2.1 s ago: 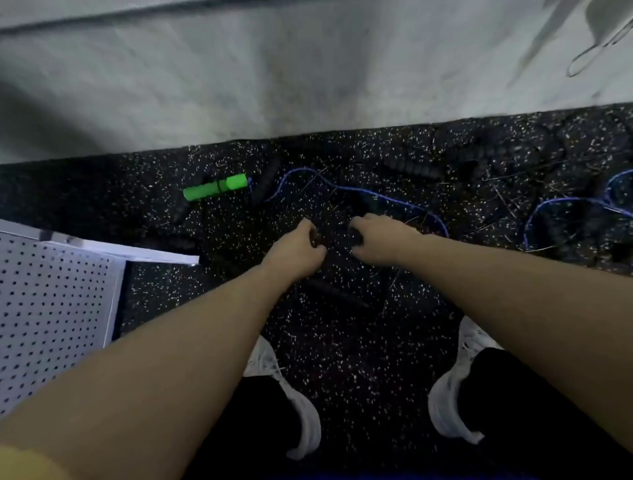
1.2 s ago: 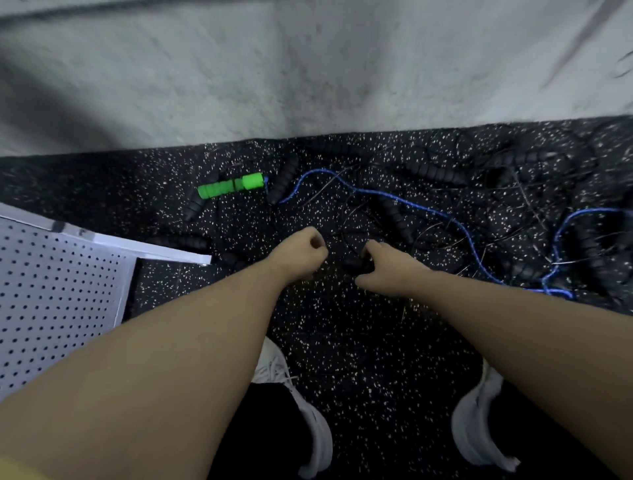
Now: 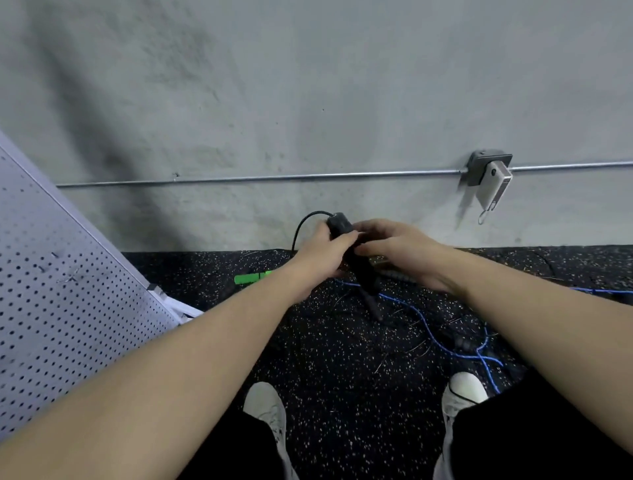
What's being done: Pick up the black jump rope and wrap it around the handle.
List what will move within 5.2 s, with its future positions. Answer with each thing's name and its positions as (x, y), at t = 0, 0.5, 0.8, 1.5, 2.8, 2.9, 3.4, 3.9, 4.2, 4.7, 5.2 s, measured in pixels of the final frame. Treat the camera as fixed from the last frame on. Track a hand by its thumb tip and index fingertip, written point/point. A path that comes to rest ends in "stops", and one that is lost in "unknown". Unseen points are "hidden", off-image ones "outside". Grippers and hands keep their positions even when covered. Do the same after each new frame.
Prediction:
black jump rope with foam handles: (356, 255) (338, 214) (315, 175) (324, 184) (352, 204) (347, 197) (322, 204) (374, 212) (420, 215) (362, 205) (455, 219)
left hand: (356, 229)/(348, 225) (352, 226)/(355, 207) (332, 174)/(322, 151) (335, 209)/(342, 161) (367, 219)/(363, 229) (358, 208)/(352, 223) (340, 202)/(337, 205) (398, 225)/(391, 204) (431, 226)/(426, 238) (371, 201)/(370, 197) (468, 231)/(462, 239)
right hand: (356, 251)/(345, 231) (363, 220)/(357, 188) (371, 227)/(367, 238) (385, 203)/(388, 210) (372, 214)/(374, 219) (383, 207)/(394, 215) (408, 223)/(420, 228) (442, 242)/(460, 243) (441, 222)/(452, 230) (486, 240)/(478, 253) (470, 230)/(472, 224)

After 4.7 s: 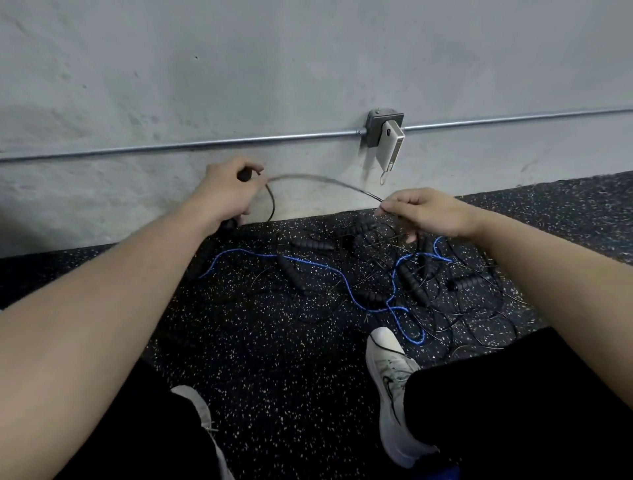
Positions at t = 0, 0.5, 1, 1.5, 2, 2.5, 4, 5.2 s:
black jump rope with foam handles: (244, 178) (344, 188) (294, 184) (357, 204) (339, 181) (340, 197) (412, 209) (370, 188)
left hand: (262, 172)/(263, 166) (364, 198)/(360, 206) (312, 184)/(309, 189) (369, 215)/(373, 204) (352, 182)/(349, 199) (370, 198)/(356, 192) (431, 227)/(426, 204) (397, 184)/(384, 175)
right hand: (382, 205)/(376, 218) (366, 196)/(368, 189) (409, 209)/(406, 229) (376, 202)/(379, 217) (404, 224)/(411, 249) (425, 211)/(420, 215) (452, 238)/(462, 243) (486, 213)/(483, 218)

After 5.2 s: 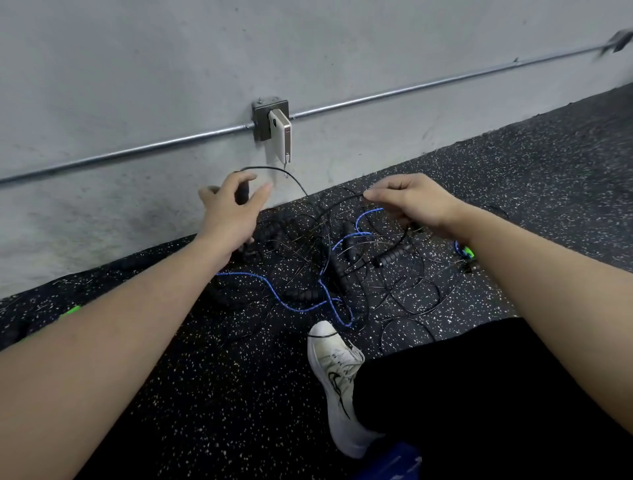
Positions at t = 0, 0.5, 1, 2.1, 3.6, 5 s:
black jump rope with foam handles: (242, 192) (300, 183) (271, 169) (250, 174) (238, 189) (338, 243)
left hand: (270, 182)/(259, 174) (320, 197)/(318, 210) (291, 183)/(286, 186) (271, 182)/(264, 194) (255, 183)/(252, 198) (352, 243)/(351, 239)
right hand: (364, 196)/(364, 202) (342, 195)/(353, 191) (326, 198)/(338, 207) (323, 194)/(343, 231) (367, 228)/(365, 236) (377, 206)/(370, 217)

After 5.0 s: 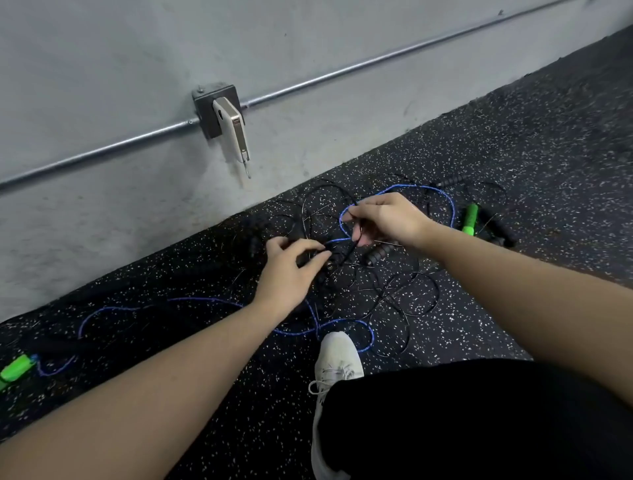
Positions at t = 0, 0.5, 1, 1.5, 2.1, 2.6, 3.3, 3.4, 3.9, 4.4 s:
black jump rope with foam handles: (309, 257) (310, 266) (298, 263) (327, 271) (309, 261) (301, 245) (235, 258) (203, 260) outside outside
left hand: (326, 256)/(325, 250) (322, 223)/(333, 234) (310, 199)/(321, 205) (342, 251)/(340, 254) (314, 218)/(323, 226) (288, 194)/(304, 202) (213, 224)/(203, 218) (169, 213)/(165, 217) outside outside
right hand: (351, 208)/(344, 221) (354, 196)/(336, 198) (330, 252)/(338, 260) (344, 213)/(337, 218) (326, 268)/(326, 251) (307, 219)/(308, 220) (252, 224)/(253, 225) (231, 227)/(228, 226) outside outside

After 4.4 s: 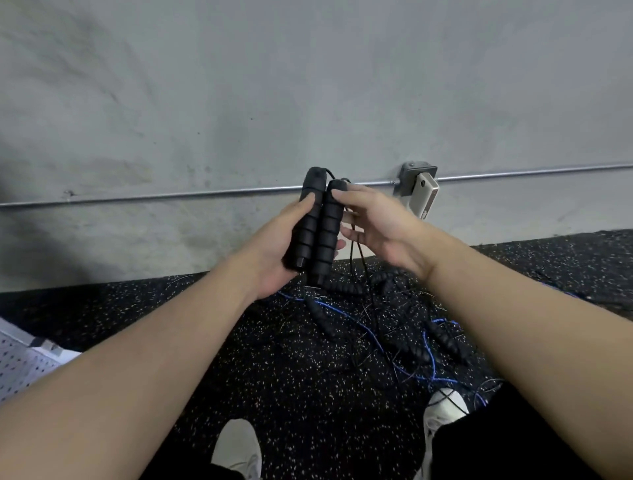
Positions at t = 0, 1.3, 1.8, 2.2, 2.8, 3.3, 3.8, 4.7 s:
black jump rope with foam handles: (318, 228) (359, 241) (357, 243) (335, 207) (332, 209) (327, 204) (351, 191) (396, 235)
left hand: (316, 197)/(333, 206) (361, 230)/(378, 238) (354, 243)/(370, 232) (343, 216)/(334, 188) (333, 201)/(334, 204) (342, 215)/(341, 215) (360, 206)/(365, 214) (378, 267)/(399, 260)
right hand: (332, 195)/(332, 188) (397, 198)/(425, 219) (391, 196)/(398, 207) (397, 192)/(386, 197) (366, 217)/(355, 213) (356, 230)/(339, 223) (384, 222)/(388, 242) (397, 250)/(404, 253)

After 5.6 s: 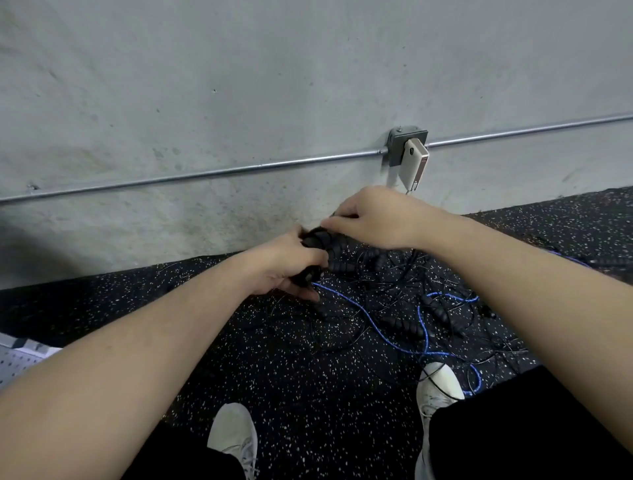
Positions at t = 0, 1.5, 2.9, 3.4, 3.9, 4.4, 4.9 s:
black jump rope with foam handles: (315, 249) (319, 157) (387, 276) (372, 300) (334, 224) (340, 194) (349, 170)
left hand: (328, 261)/(320, 244) (310, 168)/(322, 183) (360, 258)/(364, 265) (368, 279)/(352, 246) (345, 231)/(327, 225) (339, 222)/(329, 199) (339, 188)/(338, 182)
right hand: (323, 219)/(342, 237) (326, 187)/(331, 215) (362, 253)/(362, 253) (340, 246)/(348, 249) (333, 213)/(357, 241) (338, 207)/(357, 236) (344, 190)/(351, 205)

